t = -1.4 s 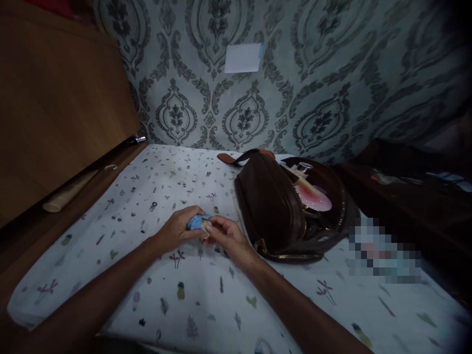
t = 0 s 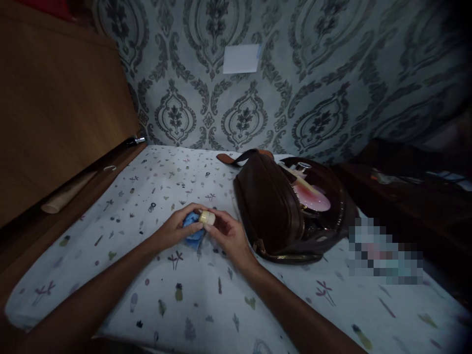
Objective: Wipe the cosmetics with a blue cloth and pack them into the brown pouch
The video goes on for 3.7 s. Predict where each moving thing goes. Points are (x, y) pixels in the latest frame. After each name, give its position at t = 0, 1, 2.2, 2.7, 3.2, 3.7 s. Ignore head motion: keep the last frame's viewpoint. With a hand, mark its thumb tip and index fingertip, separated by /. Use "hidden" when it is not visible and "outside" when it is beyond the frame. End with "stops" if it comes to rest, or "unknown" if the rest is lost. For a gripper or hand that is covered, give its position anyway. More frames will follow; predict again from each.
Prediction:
blue cloth: (192, 228) (194, 230) (196, 221) (197, 224) (197, 230) (271, 253)
small jar with yellow lid: (207, 217) (209, 226) (210, 215) (210, 219) (210, 216) (331, 223)
left hand: (204, 224)/(208, 212) (206, 229)/(213, 215) (208, 226)/(207, 208) (203, 226)/(210, 211) (209, 223)/(204, 209) (273, 250)/(285, 240)
right hand: (204, 225)/(205, 210) (214, 214)/(203, 216) (214, 216)/(212, 214) (210, 223)/(210, 214) (209, 225)/(213, 208) (324, 242)/(333, 205)

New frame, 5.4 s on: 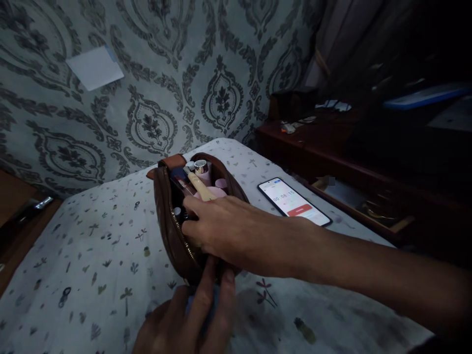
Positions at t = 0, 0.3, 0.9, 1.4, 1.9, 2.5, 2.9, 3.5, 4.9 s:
blue cloth: hidden (206, 302) (201, 300) (189, 293) (177, 287) hidden hidden hidden hidden
small jar with yellow lid: hidden hidden (190, 234) (190, 230) (187, 230) (192, 222) (204, 219) (208, 220) (220, 215)
brown leather pouch: hidden (198, 219) (197, 222) (195, 227) (194, 231) (197, 227) (198, 229) (199, 226) (200, 251)
right hand: (207, 235)/(203, 247) (204, 242)/(195, 246) (192, 246)/(189, 248) (189, 243)/(175, 227) (190, 239)/(176, 221) (197, 230)/(187, 208) (206, 227)/(199, 208) (209, 229)/(201, 210) (219, 228)/(222, 202)

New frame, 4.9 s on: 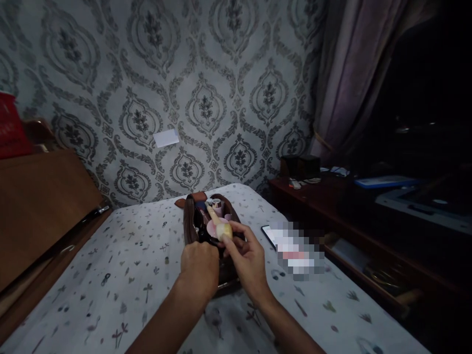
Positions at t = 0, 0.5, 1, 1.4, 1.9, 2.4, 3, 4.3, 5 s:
blue cloth: hidden hidden hidden (194, 256) (200, 215) (191, 211) stops
small jar with yellow lid: (224, 231) (228, 230) (227, 229) (224, 224) (224, 243) stops
small jar with yellow lid: hidden hidden (211, 252) (205, 237) (215, 202) (223, 190) (210, 194) (211, 211) (210, 212)
left hand: (209, 263)/(212, 263) (203, 265)/(209, 256) (204, 256)/(207, 253) (204, 233)/(201, 230) (216, 190)/(213, 195) (202, 201)/(210, 203) (200, 202)/(203, 206) (197, 204)/(200, 208) (197, 203)/(200, 207)
right hand: (222, 234)/(226, 224) (226, 233)/(231, 224) (226, 233)/(223, 223) (223, 229)/(216, 225) (212, 209)/(210, 194) (217, 190)/(218, 189) (207, 191)/(210, 194) (216, 212)/(207, 210) (211, 210)/(204, 209)

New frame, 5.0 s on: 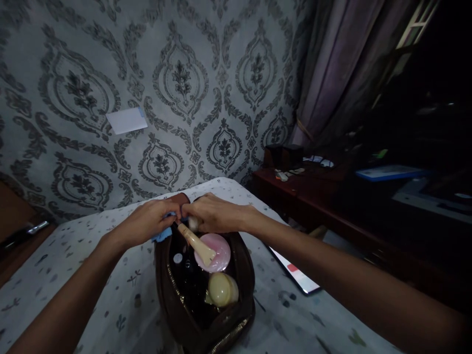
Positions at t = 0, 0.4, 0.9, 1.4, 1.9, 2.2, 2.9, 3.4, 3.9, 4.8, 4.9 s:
left hand: (175, 216)/(179, 220) (174, 217)/(179, 220) (174, 217)/(179, 220) (175, 217)/(179, 221) (174, 217)/(179, 221) (174, 217)/(179, 220) (177, 219)/(189, 219) (178, 226)/(188, 222) (177, 229)/(187, 222) (181, 212)/(187, 214) (179, 211)/(187, 213)
right hand: (196, 224)/(186, 222) (197, 225)/(192, 228) (195, 225)/(190, 226) (192, 229)/(185, 220) (196, 229)/(188, 224) (195, 222)/(189, 220) (229, 304)/(222, 300) (231, 296)/(215, 294) (234, 301)/(226, 305) (230, 305)/(219, 292) (230, 305)/(217, 291)

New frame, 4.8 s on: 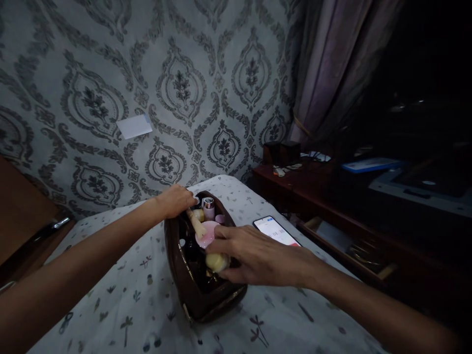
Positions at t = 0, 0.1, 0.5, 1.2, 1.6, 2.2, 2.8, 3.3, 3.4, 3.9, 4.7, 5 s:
blue cloth: hidden hidden hidden (183, 299) (184, 303) (184, 302) (182, 295) (185, 300) (186, 302) (189, 307) (189, 300) (188, 302)
small jar with yellow lid: (218, 261) (217, 261) (216, 250) (207, 263) (199, 264) (204, 265) stops
brown leather pouch: (205, 258) (205, 258) (203, 257) (200, 250) stops
left hand: (184, 205)/(189, 207) (183, 205)/(189, 206) (180, 205)/(187, 202) (179, 329)/(207, 299) (181, 326)/(203, 304) (183, 324)/(198, 311) (181, 323)/(202, 303) unknown
right hand: (223, 272)/(215, 264) (223, 271)/(213, 262) (218, 262)/(204, 241) (208, 270)/(206, 264) (206, 264)/(199, 269) (221, 283)/(231, 294) (222, 290)/(216, 302) (201, 276)/(194, 281) (199, 283)/(200, 289) (200, 280)/(195, 284) (211, 280)/(200, 276) (216, 278)/(207, 276)

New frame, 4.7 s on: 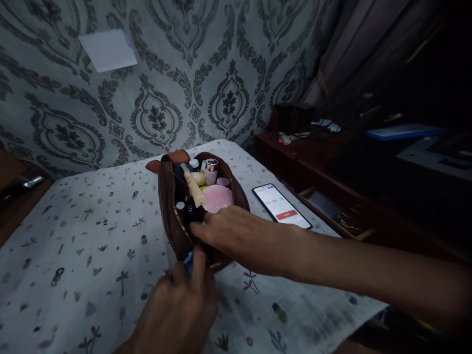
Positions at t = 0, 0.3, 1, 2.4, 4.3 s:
blue cloth: (189, 261) (188, 262) (188, 269) (158, 279) (64, 265)
brown leather pouch: (202, 212) (202, 212) (203, 214) (201, 227) (204, 222)
left hand: (195, 285)/(199, 267) (192, 286)/(199, 268) (187, 295)/(205, 278) (172, 258)/(164, 233) unknown
right hand: (214, 243)/(202, 240) (220, 242)/(209, 239) (246, 205)/(236, 195) (218, 241)/(238, 189) (203, 149)/(197, 150)

